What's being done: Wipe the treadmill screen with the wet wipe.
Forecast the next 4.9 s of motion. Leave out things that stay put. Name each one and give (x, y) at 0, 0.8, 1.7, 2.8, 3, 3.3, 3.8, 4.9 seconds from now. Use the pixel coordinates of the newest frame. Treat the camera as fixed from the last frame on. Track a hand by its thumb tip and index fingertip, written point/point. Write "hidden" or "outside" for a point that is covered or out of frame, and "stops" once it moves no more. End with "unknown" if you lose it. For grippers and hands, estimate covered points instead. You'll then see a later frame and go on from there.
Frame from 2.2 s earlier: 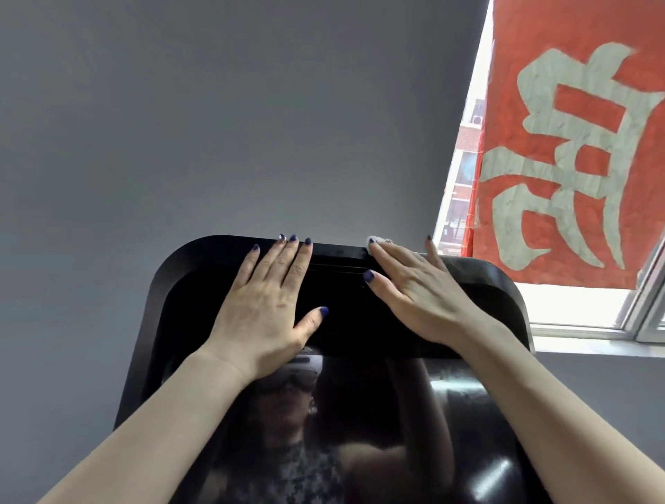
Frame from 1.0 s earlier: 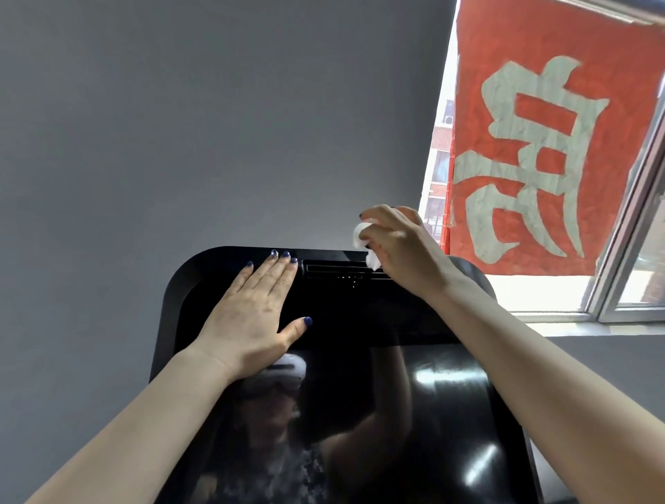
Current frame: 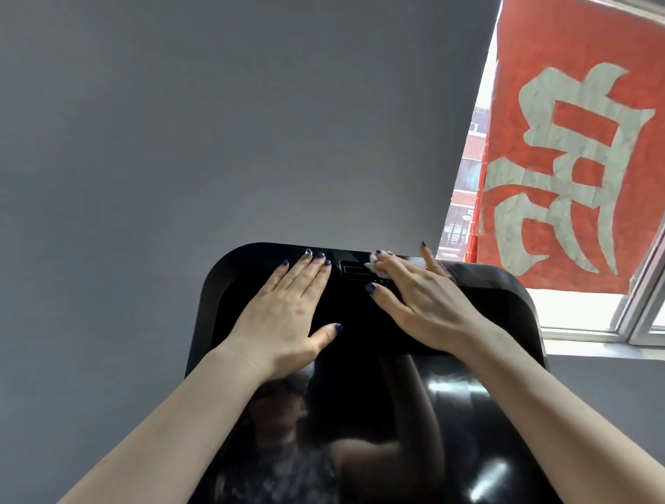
white wet wipe: (382, 265) (348, 246) (301, 257) (256, 254) (249, 272) (228, 300) (227, 300) (183, 329)
left hand: (339, 320)/(328, 252) (295, 314)/(281, 247) (257, 338)/(244, 266) (231, 402)/(203, 333) (229, 419)/(199, 345) (220, 445)/(192, 372) (212, 477)/(187, 397) outside/(180, 451)
right hand: (371, 282)/(374, 267) (321, 269)/(335, 241) (286, 303)/(301, 250) (235, 290)/(260, 243) (223, 272)/(249, 232) (213, 306)/(214, 261) (238, 284)/(218, 284) (182, 360)/(188, 326)

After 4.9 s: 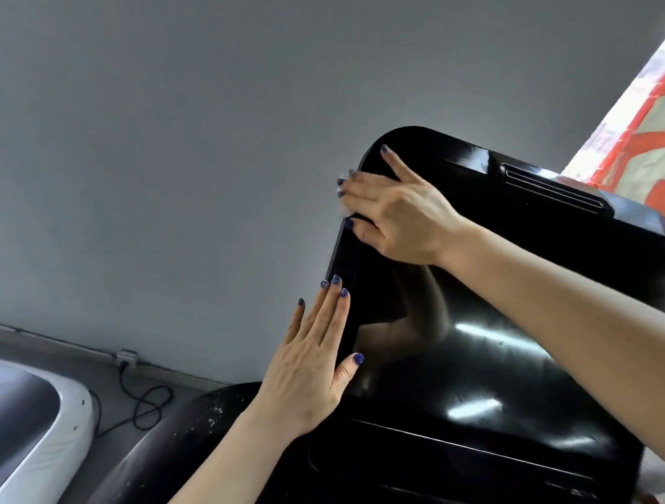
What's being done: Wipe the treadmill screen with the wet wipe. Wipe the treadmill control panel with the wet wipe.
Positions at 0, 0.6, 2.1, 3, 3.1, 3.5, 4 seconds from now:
white wet wipe: (349, 193) (362, 193) (352, 239) (324, 310) (313, 359) (319, 341) (329, 405)
left hand: (358, 351)/(340, 289) (336, 386)/(325, 329) (306, 445)/(306, 387) (299, 466)/(301, 408) (296, 469)/(298, 412) (297, 477)/(296, 416) (293, 485)/(295, 424)
right hand: (352, 219)/(347, 193) (369, 231)/(363, 193) (361, 278)/(353, 239) (322, 336)/(319, 288) (316, 386)/(307, 335) (315, 373)/(313, 319) (332, 455)/(327, 386)

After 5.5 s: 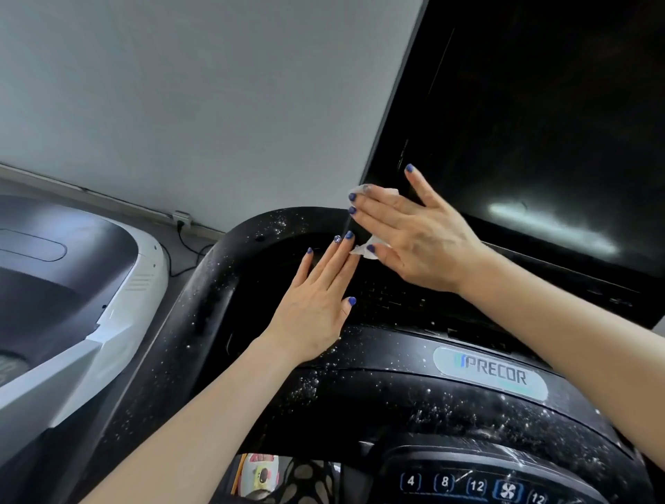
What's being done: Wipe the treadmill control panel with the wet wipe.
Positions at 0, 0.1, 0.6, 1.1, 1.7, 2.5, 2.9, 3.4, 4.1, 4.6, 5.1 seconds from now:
white wet wipe: (371, 218) (373, 206) (369, 211) (341, 242) (325, 262) (333, 299) (343, 283) (336, 319) (345, 312) (346, 289) (356, 313)
left hand: (351, 293)/(350, 247) (342, 295)/(343, 247) (255, 284)/(252, 239) (245, 294)/(233, 255) (298, 364)/(302, 318) (306, 379)/(301, 333) (309, 391)/(303, 343) (317, 400)/(301, 352) (321, 390)/(312, 343) stops
right hand: (372, 236)/(358, 199) (380, 212)/(366, 180) (372, 214)/(363, 186) (349, 293)/(339, 242) (328, 319)/(325, 268) (337, 342)/(328, 299) (344, 329)/(343, 283) (346, 367)/(322, 316) (356, 359)/(333, 306) (355, 337)/(343, 284) (364, 360)/(348, 308)

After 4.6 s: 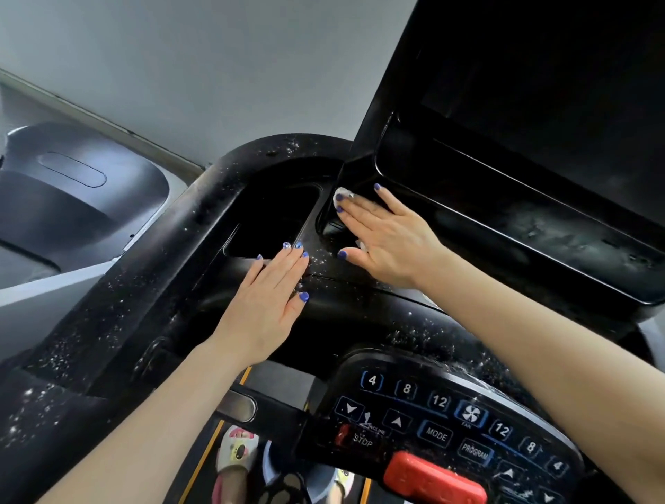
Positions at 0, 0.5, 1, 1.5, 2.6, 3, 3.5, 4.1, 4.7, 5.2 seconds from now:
white wet wipe: (344, 201) (350, 225) (359, 211) (403, 232) (412, 236) (432, 251) (429, 248) (429, 241) (449, 253) (477, 271)
left hand: (300, 292)/(302, 253) (302, 293)/(303, 254) (303, 293)/(304, 254) (325, 291)/(328, 249) (355, 289)/(359, 249) (355, 290)/(358, 251) (357, 288)/(359, 250) (364, 289)/(362, 249) (386, 291)/(380, 254) (407, 299)/(393, 261)
right hand: (344, 245)/(343, 201) (348, 267)/(344, 226) (360, 257)/(362, 220) (401, 278)/(403, 244) (415, 277)/(416, 244) (435, 294)/(427, 257) (434, 290)/(424, 252) (436, 291)/(429, 245) (456, 299)/(442, 253) (490, 317)/(477, 271)

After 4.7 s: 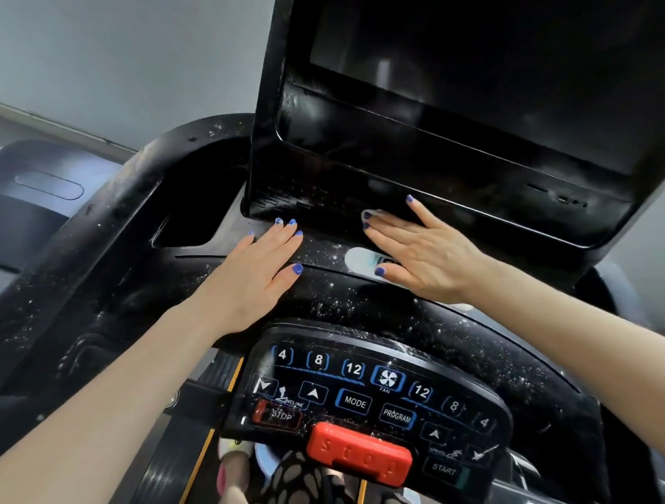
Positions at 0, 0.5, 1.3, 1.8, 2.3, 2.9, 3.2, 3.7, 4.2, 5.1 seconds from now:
white wet wipe: (371, 218) (405, 234) (462, 255) (465, 259) (464, 257) (448, 255) (472, 251) (483, 251) (490, 266) (499, 260)
left hand: (297, 264)/(300, 228) (318, 270)/(314, 233) (378, 290)/(362, 243) (387, 298)/(367, 245) (407, 305)/(393, 258) (422, 307)/(393, 259) (423, 307)/(392, 259) (422, 308)/(393, 259) (437, 309)/(400, 258) (472, 310)/(433, 258)
right hand: (376, 264)/(370, 220) (418, 280)/(409, 234) (476, 298)/(459, 259) (473, 303)/(452, 255) (474, 306)/(451, 262) (464, 304)/(441, 251) (486, 303)/(471, 254) (494, 305)/(481, 252) (502, 312)/(481, 270) (514, 304)/(498, 262)

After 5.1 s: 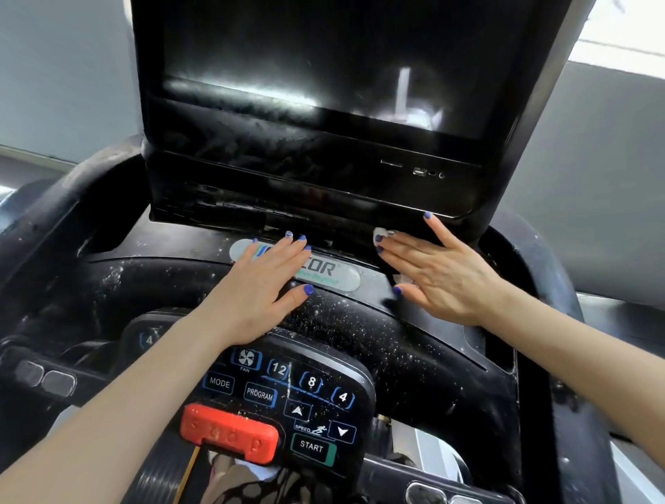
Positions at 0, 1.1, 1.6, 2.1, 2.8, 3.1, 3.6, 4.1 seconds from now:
white wet wipe: (382, 239) (412, 243) (427, 254) (453, 280) (480, 243) (481, 242) (477, 298) (479, 335)
left hand: (311, 285)/(312, 243) (332, 288)/(332, 242) (335, 293)/(334, 243) (394, 307)/(401, 260) (407, 311)/(410, 267) stops
right hand: (397, 280)/(386, 241) (411, 288)/(412, 247) (400, 292)/(419, 257) (420, 308)/(438, 283) (475, 265)/(461, 239) (471, 265)/(461, 238) (467, 331)/(459, 295) (462, 368)/(467, 329)

